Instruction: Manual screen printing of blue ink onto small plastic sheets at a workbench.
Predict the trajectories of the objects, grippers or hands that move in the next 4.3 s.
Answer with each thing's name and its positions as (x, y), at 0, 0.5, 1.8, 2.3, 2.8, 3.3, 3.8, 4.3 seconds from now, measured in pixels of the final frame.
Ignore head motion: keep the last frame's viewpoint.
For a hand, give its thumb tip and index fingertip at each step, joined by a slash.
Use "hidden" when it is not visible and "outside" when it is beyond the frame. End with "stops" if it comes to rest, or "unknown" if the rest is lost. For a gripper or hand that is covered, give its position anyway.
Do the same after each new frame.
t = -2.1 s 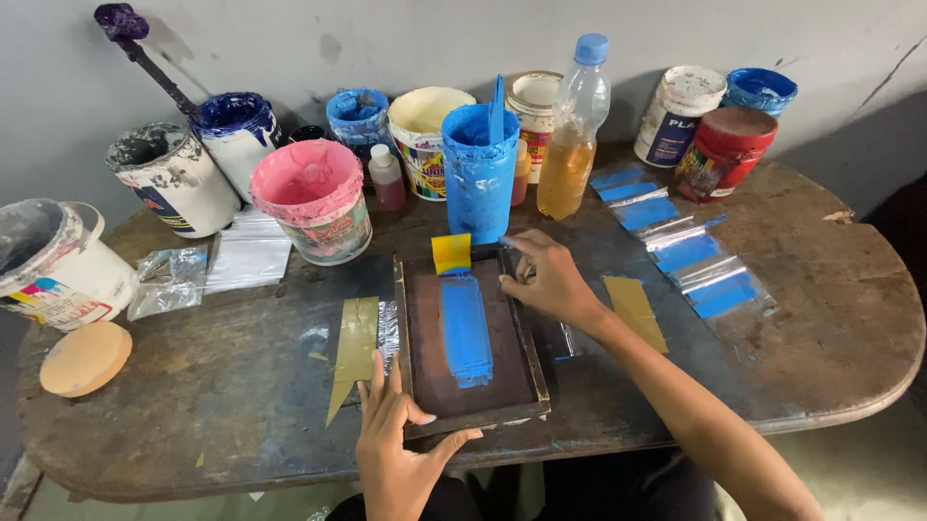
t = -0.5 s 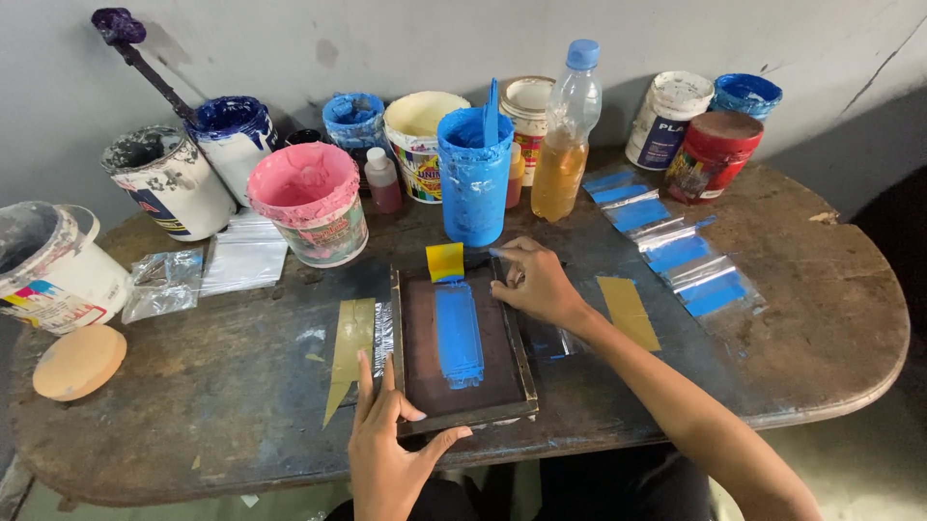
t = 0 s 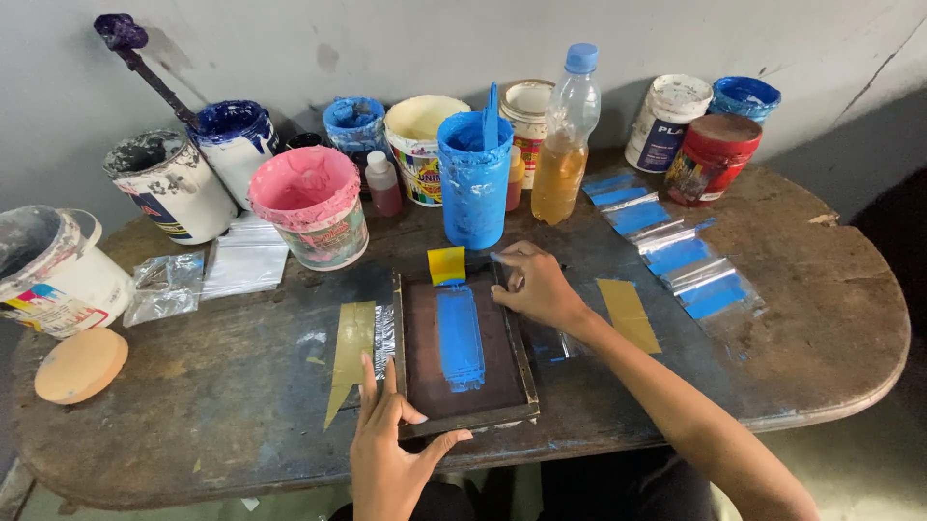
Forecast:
yellow squeegee card: (446, 266) (446, 266) (455, 282) (449, 286) (447, 289) (449, 298) (447, 300) (445, 309)
left hand: (466, 431)/(415, 431) (466, 436)/(423, 411) (517, 413)/(400, 335) stops
right hand: (492, 290)/(493, 256) (481, 271)/(483, 236) (459, 272)/(454, 265) (460, 280)/(456, 274) (454, 290)/(455, 281) (459, 307)/(461, 301) (464, 302)/(467, 306) (475, 311)/(467, 315)

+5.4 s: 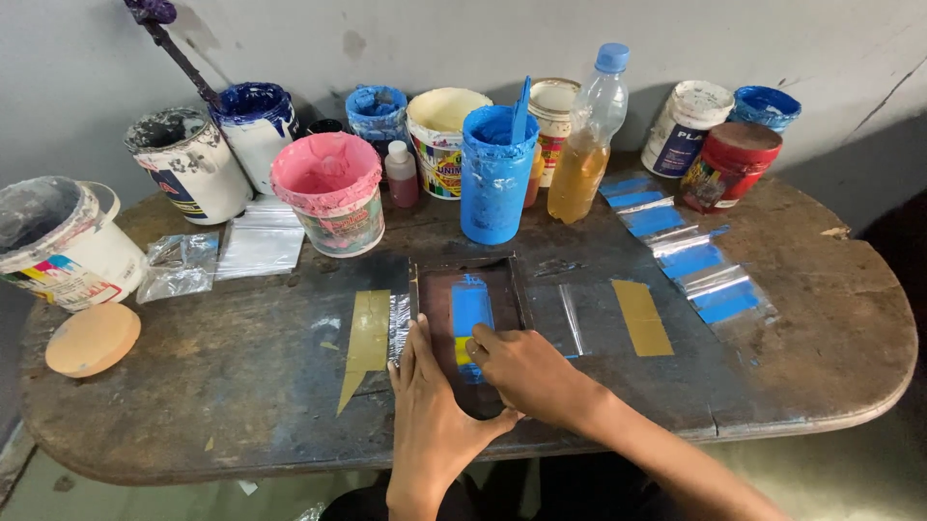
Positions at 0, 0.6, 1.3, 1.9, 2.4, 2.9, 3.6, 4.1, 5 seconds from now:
yellow squeegee card: (468, 350) (469, 372) (476, 301) (465, 265) stops
left hand: (523, 414)/(416, 323) (526, 417)/(415, 320) (526, 408)/(414, 325) (527, 407)/(415, 322) (527, 407)/(417, 322) (526, 406)/(417, 322) (526, 407)/(419, 320) (527, 407)/(419, 321) (373, 333)/(379, 295)
right hand: (514, 362)/(486, 359) (511, 390)/(484, 380) (473, 289)/(472, 304) (470, 253)/(457, 238) (473, 248)/(456, 231) (470, 251)/(455, 234) (473, 252)/(460, 227) (480, 246)/(468, 223) (499, 268)/(521, 264)

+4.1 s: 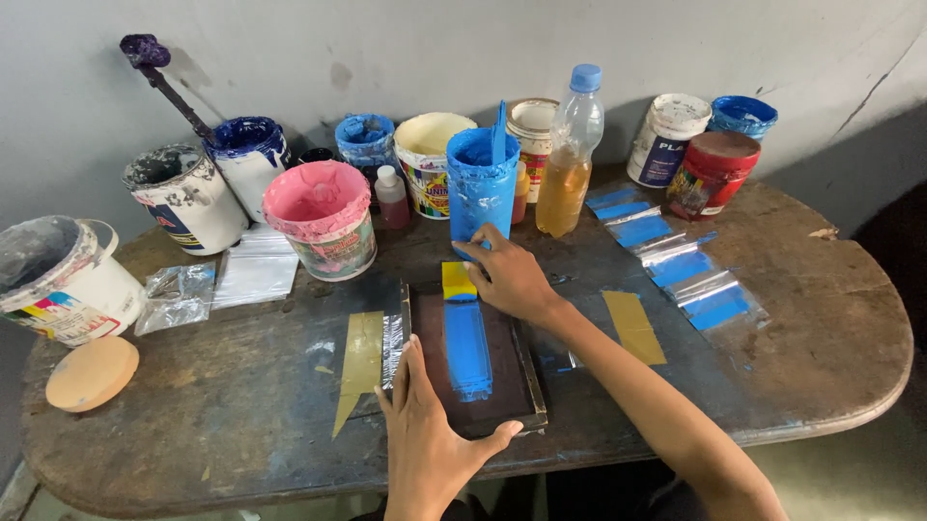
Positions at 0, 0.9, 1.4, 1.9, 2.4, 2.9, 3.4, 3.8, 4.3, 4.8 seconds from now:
wooden screen printing frame: (469, 356) (469, 356) (467, 355) (468, 353) (470, 352) (480, 345) (529, 336) (583, 319) (546, 341) (522, 350)
yellow squeegee card: (459, 281) (458, 279) (458, 279) (458, 279) (458, 279) (468, 272) (503, 253) (556, 235) (526, 258) (503, 273)
left hand: (521, 422)/(410, 341) (366, 355)/(371, 317) (379, 360)/(385, 323) (381, 362)/(384, 321) (381, 365)/(381, 328) (384, 366)/(382, 325) (377, 368)/(378, 329) (368, 367)/(369, 331) (333, 350)/(327, 319) (335, 354)/(327, 326)
right hand: (469, 264)/(457, 242) (489, 285)/(511, 279) (492, 288)/(507, 272) (494, 288)/(504, 275) (495, 289)/(503, 279) (503, 285)/(513, 277) (544, 268)/(542, 239) (595, 252)/(595, 247) (566, 270)/(560, 228) (544, 280)/(551, 267)

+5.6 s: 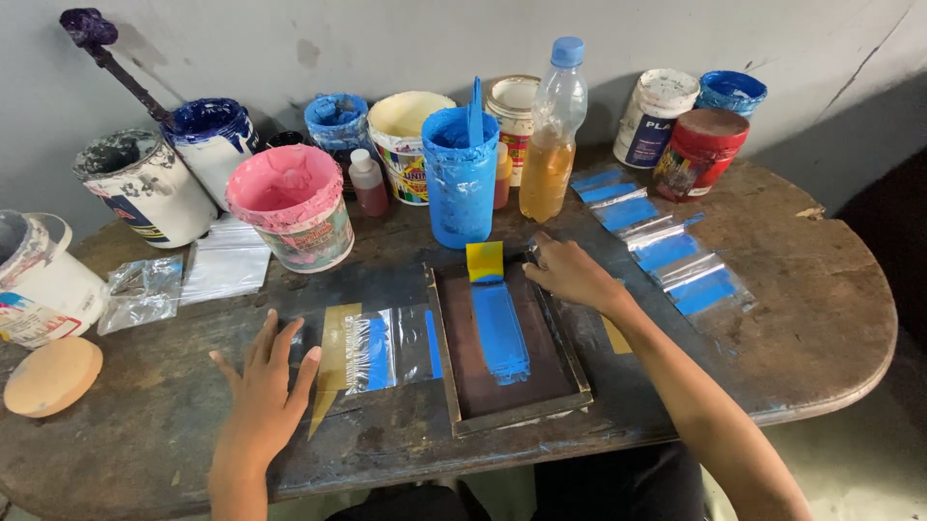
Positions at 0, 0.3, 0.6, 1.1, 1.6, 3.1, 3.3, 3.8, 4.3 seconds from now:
yellow squeegee card: (485, 262) (485, 262) (485, 262) (485, 262) (487, 271) (489, 291) (492, 282) stops
left hand: (315, 354)/(304, 322) (316, 355)/(305, 321) (345, 365)/(343, 329) (527, 425)/(439, 317) (532, 421)/(435, 320) (537, 417)/(437, 322) stops
right hand: (524, 268)/(534, 263) (523, 268)/(533, 264) (523, 269)/(535, 263) (502, 251)/(499, 229) (493, 270)/(485, 249) (500, 300)/(495, 292) (503, 288)/(495, 278) (506, 292)/(503, 287) (502, 287)/(496, 279)

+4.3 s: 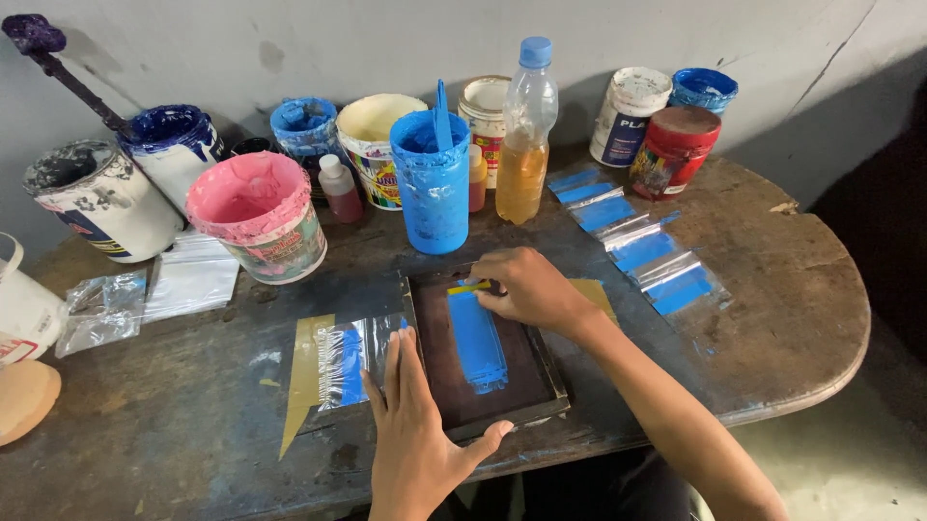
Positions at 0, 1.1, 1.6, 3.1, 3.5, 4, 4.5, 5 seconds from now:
yellow squeegee card: (468, 288) (460, 296) (461, 300) (479, 378) (479, 379) (479, 305) (468, 280) (459, 294)
right hand: (477, 293)/(471, 285) (488, 291)/(478, 304) (498, 299)/(476, 306) (512, 409)/(492, 385) (511, 408)/(488, 382) (487, 298)/(471, 286) (482, 270)/(460, 257) (479, 291)/(457, 287)

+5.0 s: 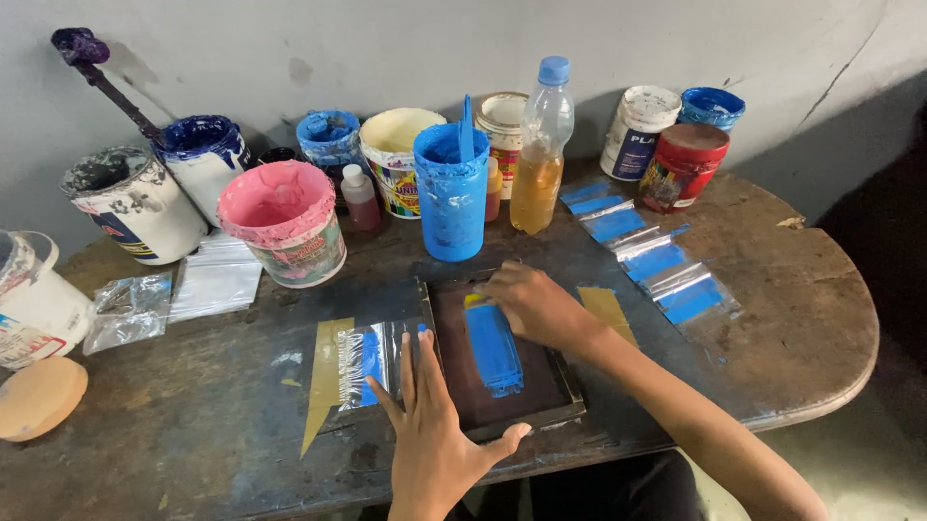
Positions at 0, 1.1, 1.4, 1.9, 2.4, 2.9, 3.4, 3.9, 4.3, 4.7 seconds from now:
yellow squeegee card: (477, 300) (499, 391) (496, 348) (482, 286) (477, 281) stops
left hand: (531, 427)/(424, 338) (530, 427)/(427, 338) (528, 427)/(427, 339) (528, 426)/(424, 338) (527, 425)/(423, 337) (527, 425)/(423, 338) (410, 405)/(376, 341) (335, 383)/(341, 342) (341, 385)/(345, 348) (345, 389)/(345, 348)
right hand: (497, 297)/(475, 293) (536, 407)/(510, 401) (517, 347)/(492, 338) (493, 274)/(470, 262) (488, 271)/(465, 254) (486, 266)/(467, 245) (506, 252)/(510, 229) (512, 300)/(535, 289) (517, 299)/(531, 283) (516, 299)/(527, 276)

